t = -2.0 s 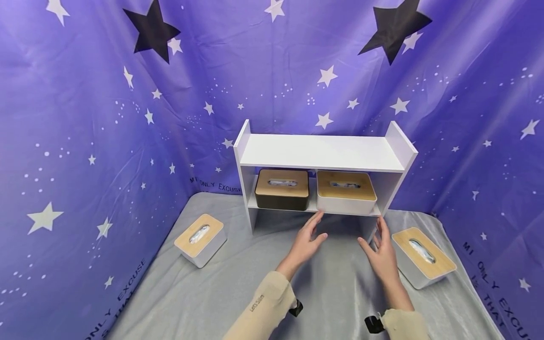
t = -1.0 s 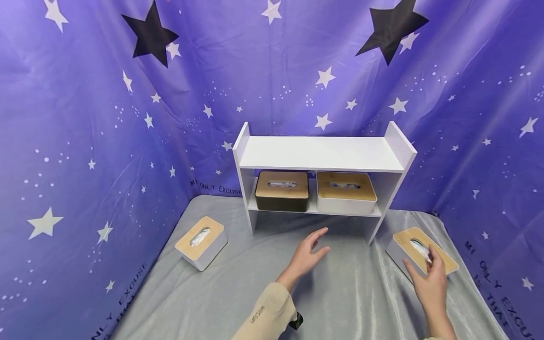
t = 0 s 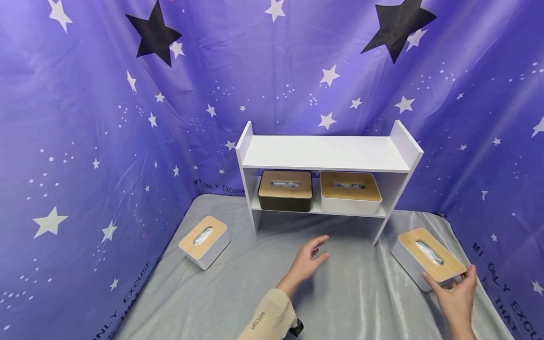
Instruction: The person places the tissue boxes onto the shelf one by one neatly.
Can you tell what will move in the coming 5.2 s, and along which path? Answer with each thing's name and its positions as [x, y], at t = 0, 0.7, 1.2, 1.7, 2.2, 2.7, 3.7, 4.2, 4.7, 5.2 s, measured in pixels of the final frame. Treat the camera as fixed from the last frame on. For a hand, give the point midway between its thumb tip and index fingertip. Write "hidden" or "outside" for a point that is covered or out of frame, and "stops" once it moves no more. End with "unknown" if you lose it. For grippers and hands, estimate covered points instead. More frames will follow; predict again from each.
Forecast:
white tissue box with wooden lid: [428, 259] [422, 266] [402, 275] [386, 276] [386, 277] [386, 277] [382, 273] [379, 265] [377, 258] [375, 253]
left hand: [334, 247] [338, 252] [349, 261] [365, 273] [365, 277] [365, 275] [361, 269] [356, 261] [354, 255] [352, 250]
right hand: [459, 271] [454, 277] [437, 281] [417, 281] [417, 283] [418, 288] [413, 287] [411, 280] [410, 273] [409, 268]

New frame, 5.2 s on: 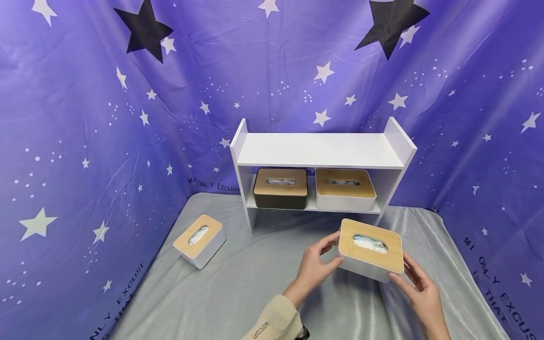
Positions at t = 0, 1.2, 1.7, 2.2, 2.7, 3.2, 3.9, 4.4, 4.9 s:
white tissue box with wooden lid: [370, 249] [362, 232] [350, 214] [338, 189] [326, 168] [311, 149] [298, 143] [289, 138] [283, 136]
left hand: [347, 246] [336, 231] [322, 216] [309, 195] [295, 172] [284, 150] [273, 145] [267, 145] [263, 143]
right hand: [403, 263] [397, 246] [386, 225] [374, 196] [362, 171] [347, 151] [333, 143] [321, 140] [314, 142]

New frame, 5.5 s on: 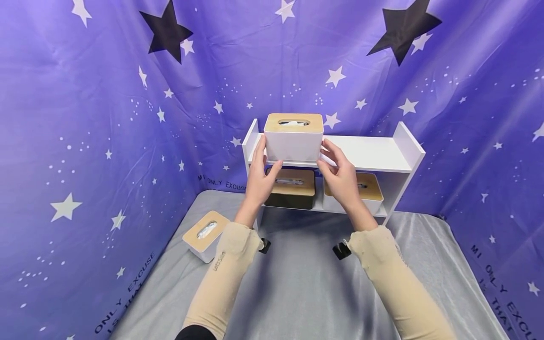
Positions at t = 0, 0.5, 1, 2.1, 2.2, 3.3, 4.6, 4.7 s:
left hand: [276, 147] [277, 157] [280, 166] [264, 193] [262, 195] [213, 227] [194, 246] [194, 246]
right hand: [326, 149] [323, 160] [318, 171] [300, 201] [300, 202] [296, 223] [298, 231] [298, 231]

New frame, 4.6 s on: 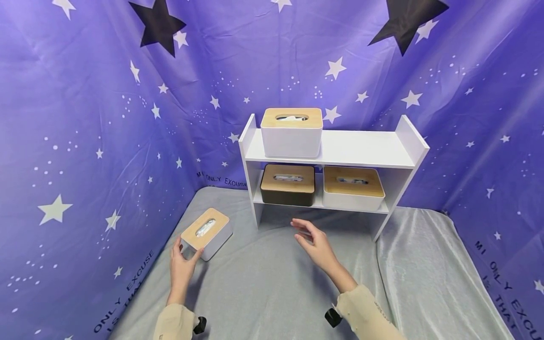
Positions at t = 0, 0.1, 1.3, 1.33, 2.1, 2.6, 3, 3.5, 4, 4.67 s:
white tissue box with wooden lid: [207, 233] [207, 233] [209, 234] [209, 234] [222, 240] [235, 245] [244, 248] [257, 253] [265, 254] [274, 255]
left hand: [192, 245] [193, 245] [197, 245] [197, 245] [208, 248] [220, 249] [230, 251] [243, 254] [249, 255] [259, 255]
right hand: [297, 229] [297, 230] [301, 236] [301, 236] [301, 239] [297, 246] [292, 253] [286, 259] [289, 261] [298, 261]

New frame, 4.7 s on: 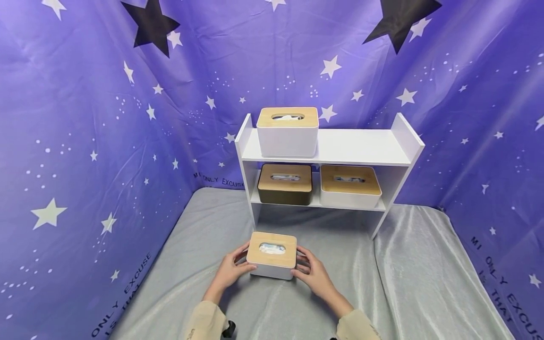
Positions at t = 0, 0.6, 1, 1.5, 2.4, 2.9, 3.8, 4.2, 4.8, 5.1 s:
white tissue box with wooden lid: [272, 255] [281, 250] [287, 245] [295, 234] [315, 210] [324, 198] [355, 166] [362, 157] [368, 147] [368, 144]
left hand: [257, 255] [265, 250] [270, 245] [275, 236] [292, 213] [298, 200] [325, 168] [332, 165] [341, 159] [345, 158]
right hand: [297, 260] [307, 256] [315, 251] [326, 241] [354, 222] [364, 211] [400, 179] [409, 168] [410, 156] [404, 156]

